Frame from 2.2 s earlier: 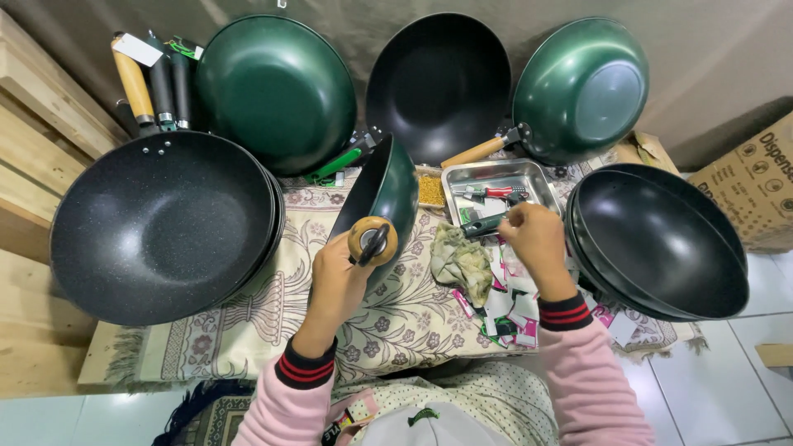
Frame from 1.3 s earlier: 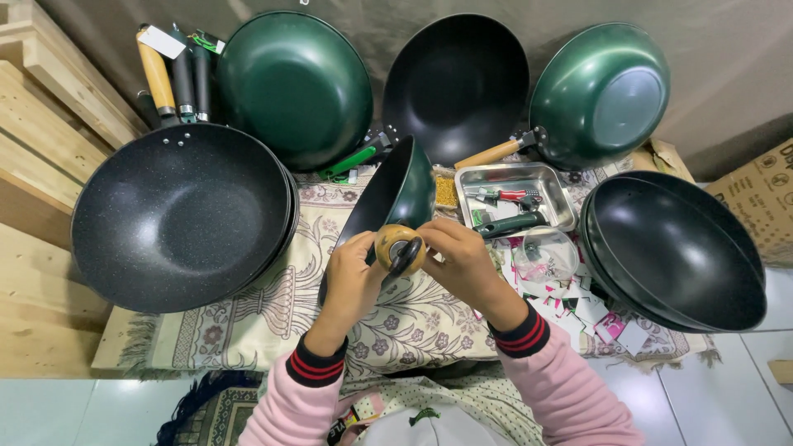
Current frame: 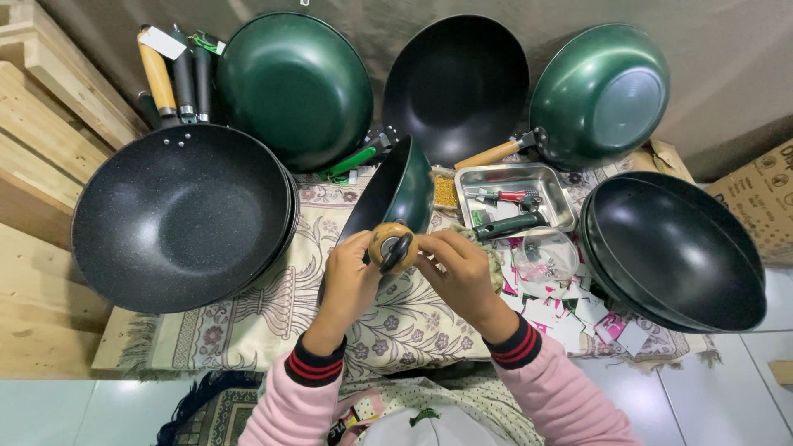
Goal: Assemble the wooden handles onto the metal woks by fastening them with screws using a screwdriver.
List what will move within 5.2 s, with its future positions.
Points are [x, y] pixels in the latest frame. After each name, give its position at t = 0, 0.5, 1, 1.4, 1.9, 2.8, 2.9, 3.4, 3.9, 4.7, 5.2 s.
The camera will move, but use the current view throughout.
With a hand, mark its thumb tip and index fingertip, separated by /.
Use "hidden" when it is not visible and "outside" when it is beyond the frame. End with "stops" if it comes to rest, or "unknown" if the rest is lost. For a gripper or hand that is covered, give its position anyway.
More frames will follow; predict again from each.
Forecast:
wooden wok handle with black loop: [393, 248] [392, 248] [393, 247] [396, 247] [408, 250] [400, 251] [401, 250] [404, 251] [406, 255] [405, 252] [412, 256]
left hand: [397, 238]/[380, 268] [401, 238]/[381, 267] [398, 240]/[381, 267] [399, 243]/[382, 266] [399, 242]/[383, 268] [394, 236]/[394, 253] [399, 239]/[399, 249] stops

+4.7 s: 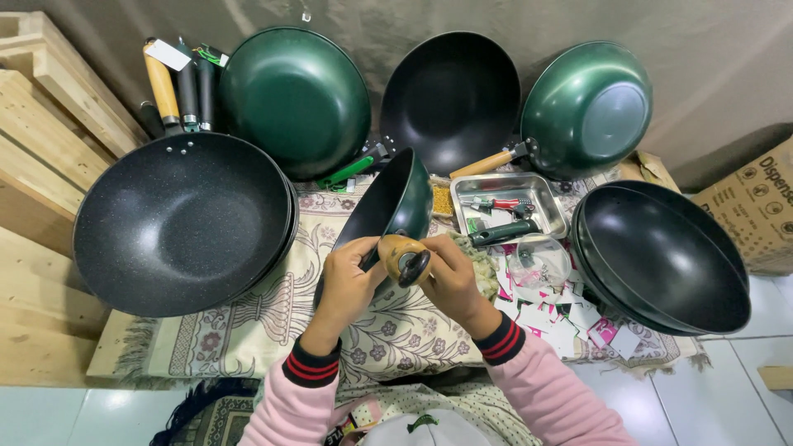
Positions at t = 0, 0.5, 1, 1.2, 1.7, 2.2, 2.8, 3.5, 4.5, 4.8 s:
green wok with black interior: [388, 212] [385, 212] [381, 216] [376, 220] [373, 226] [394, 226] [393, 227] [391, 231] [355, 245] [355, 245]
wooden wok handle with black loop: [403, 258] [409, 262] [404, 265] [407, 262] [413, 248] [339, 253] [317, 260] [340, 266] [388, 292] [383, 286]
left hand: [398, 252]/[397, 245] [397, 255]/[396, 250] [396, 255]/[393, 251] [393, 256]/[395, 253] [394, 249]/[392, 245] [373, 240]/[350, 260] [369, 247]/[345, 249] [378, 251]/[352, 258] [378, 266]/[380, 263] [377, 264]/[378, 261]
right hand: [408, 254]/[408, 253] [404, 261]/[409, 259] [400, 253]/[403, 222] [393, 255]/[386, 236] [405, 252]/[408, 225] [539, 236]/[533, 231] [523, 258]/[521, 254] [529, 246]/[529, 242] [390, 251]/[373, 250] [389, 253]/[372, 251]

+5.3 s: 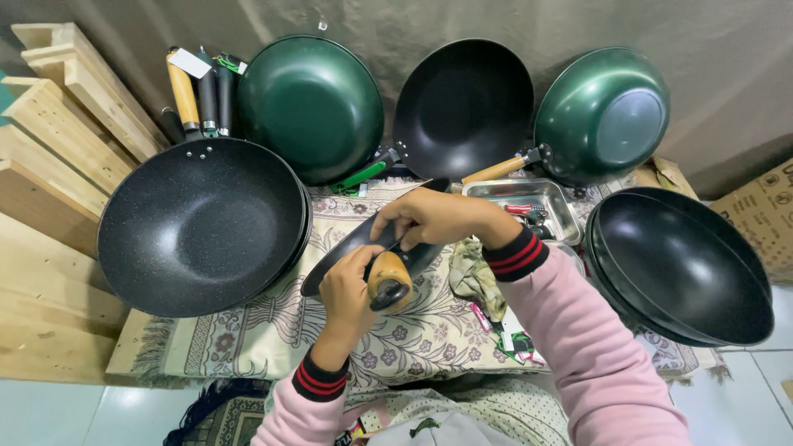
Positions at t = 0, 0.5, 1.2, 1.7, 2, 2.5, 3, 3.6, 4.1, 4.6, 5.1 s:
green wok with black interior: [369, 239] [386, 232] [402, 216] [401, 220] [401, 220] [402, 219] [398, 222] [394, 221] stops
wooden wok handle with black loop: [388, 280] [418, 287] [368, 280] [368, 282] [363, 283] [368, 287] [382, 288] [404, 288] stops
small metal nut: hidden hidden hidden hidden hidden hidden hidden [435, 243] [423, 244] [410, 245] [410, 244]
left hand: [396, 265]/[387, 258] [415, 261]/[410, 261] [402, 243]/[392, 237] [402, 246]/[392, 236] [396, 249]/[388, 236] [401, 250]/[394, 240] [395, 255]/[395, 251] [404, 259]/[408, 251] stops
right hand: [403, 246]/[376, 240] [419, 246]/[407, 222] [549, 277]/[542, 274] [543, 267]/[540, 264] [550, 261]/[545, 260] [545, 271]/[542, 268] [543, 270]/[545, 267] [436, 247]/[438, 239] [414, 249]/[408, 242] [420, 252]/[415, 242] [423, 251]/[415, 242]

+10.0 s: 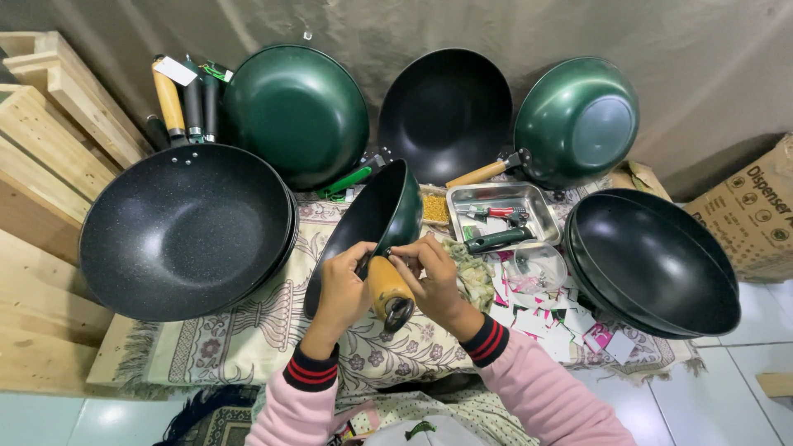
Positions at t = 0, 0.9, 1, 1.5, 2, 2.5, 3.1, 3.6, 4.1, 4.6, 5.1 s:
green wok with black interior: [369, 228] [372, 237] [371, 238] [370, 240] [381, 244] [378, 231] [378, 232] [376, 241] [360, 247] stops
wooden wok handle with black loop: [390, 291] [418, 248] [425, 243] [427, 225] [403, 211] [341, 195] [346, 201] [393, 211] [432, 245] stops
left hand: [389, 259]/[390, 256] [388, 260]/[389, 252] [383, 263]/[379, 256] [384, 254]/[377, 259] [373, 245]/[368, 257] [353, 238]/[352, 248] [353, 240]/[351, 251] [366, 245]/[365, 258] [383, 259]/[377, 269] stops
right hand: [393, 254]/[393, 247] [395, 252]/[399, 233] [403, 249]/[402, 236] [396, 249]/[405, 223] [446, 231]/[452, 209] [533, 260]/[529, 257] [521, 270]/[520, 268] [499, 221]/[493, 216] [384, 239]/[371, 239] [382, 260]/[372, 264] [400, 240]/[355, 249]

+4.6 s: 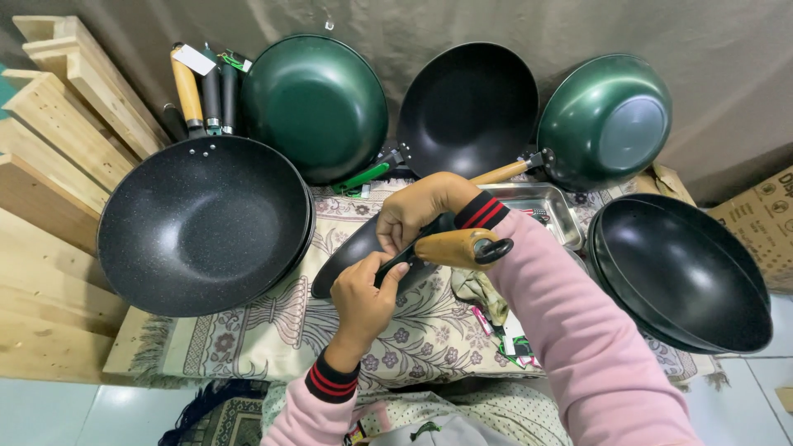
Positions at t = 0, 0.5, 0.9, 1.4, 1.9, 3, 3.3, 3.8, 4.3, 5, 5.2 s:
green wok with black interior: [374, 249] [376, 246] [383, 242] [392, 231] [413, 220] [413, 223] [409, 220] [399, 224] stops
wooden wok handle with black loop: [456, 248] [451, 245] [445, 235] [456, 241] [409, 211] [406, 221] [422, 224] [423, 224] [430, 230] [449, 236] [449, 235]
left hand: [403, 261]/[395, 272] [401, 260]/[393, 273] [401, 258]/[390, 266] [417, 253]/[411, 270] [401, 239]/[398, 269] [400, 245]/[398, 274] [404, 246]/[403, 271] [399, 248]/[403, 268] [405, 251]/[408, 269] [417, 249]/[423, 257] [414, 252]/[421, 258]
right hand: [401, 260]/[390, 264] [423, 242]/[376, 249] [413, 257]/[381, 244] [423, 245]/[418, 220] [550, 242]/[549, 234] [539, 277]/[538, 272] [538, 272]/[538, 268] [548, 274]/[554, 271] [554, 265]/[563, 263] [431, 257]/[431, 252] [428, 259]/[425, 259]

